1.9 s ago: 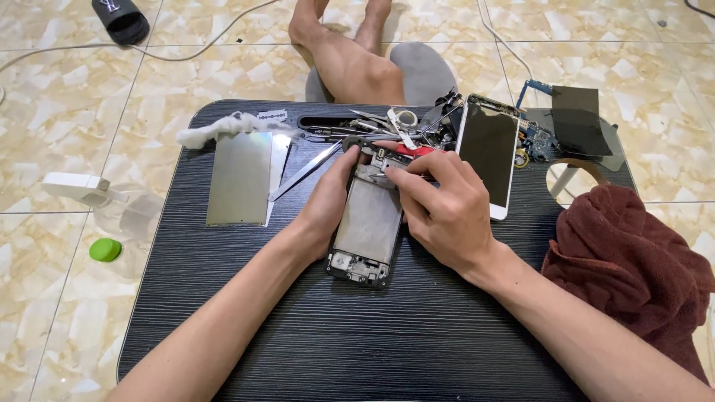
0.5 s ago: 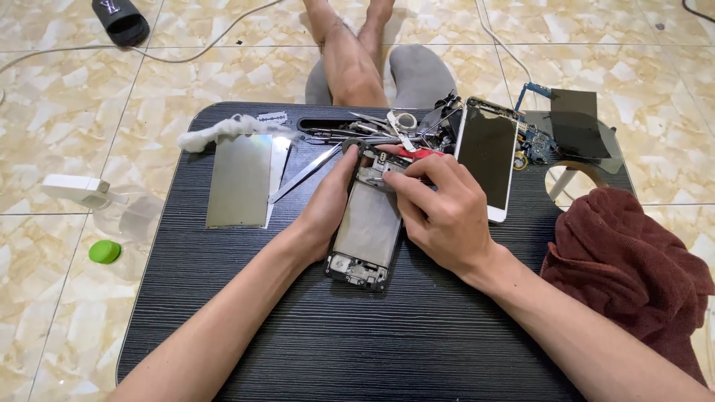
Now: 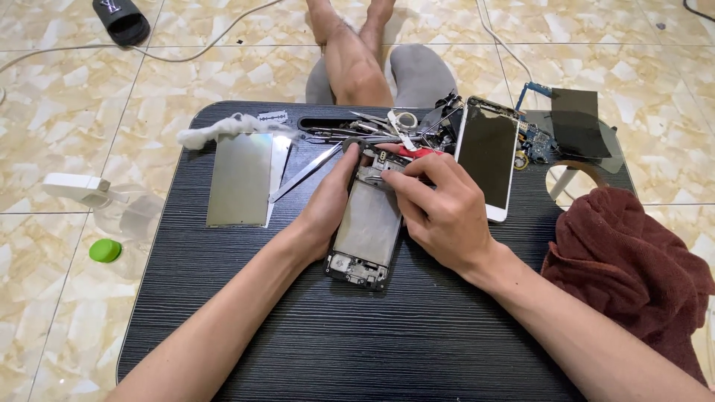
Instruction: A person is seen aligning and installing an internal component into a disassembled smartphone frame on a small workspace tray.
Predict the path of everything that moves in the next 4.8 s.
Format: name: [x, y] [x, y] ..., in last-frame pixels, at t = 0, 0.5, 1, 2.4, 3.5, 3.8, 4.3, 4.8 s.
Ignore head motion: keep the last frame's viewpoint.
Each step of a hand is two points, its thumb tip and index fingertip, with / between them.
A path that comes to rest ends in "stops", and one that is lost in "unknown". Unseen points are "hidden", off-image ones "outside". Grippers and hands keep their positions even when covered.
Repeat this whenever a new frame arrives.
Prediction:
disassembled smartphone frame: [370, 216] [368, 214] [368, 214] [365, 198] stops
left hand: [347, 146]/[395, 150] [343, 143]/[393, 148] [342, 145]/[391, 145] [346, 136]/[378, 139] [347, 138]/[379, 141] [344, 135]/[377, 140] [346, 133]/[379, 137] [347, 135]/[384, 140]
right hand: [398, 178]/[381, 178] [399, 175]/[380, 174] [399, 176]/[380, 174] [401, 170]/[389, 160] [416, 170]/[389, 158] [417, 171]/[388, 158] [419, 170]/[388, 158] [416, 178]/[391, 159]

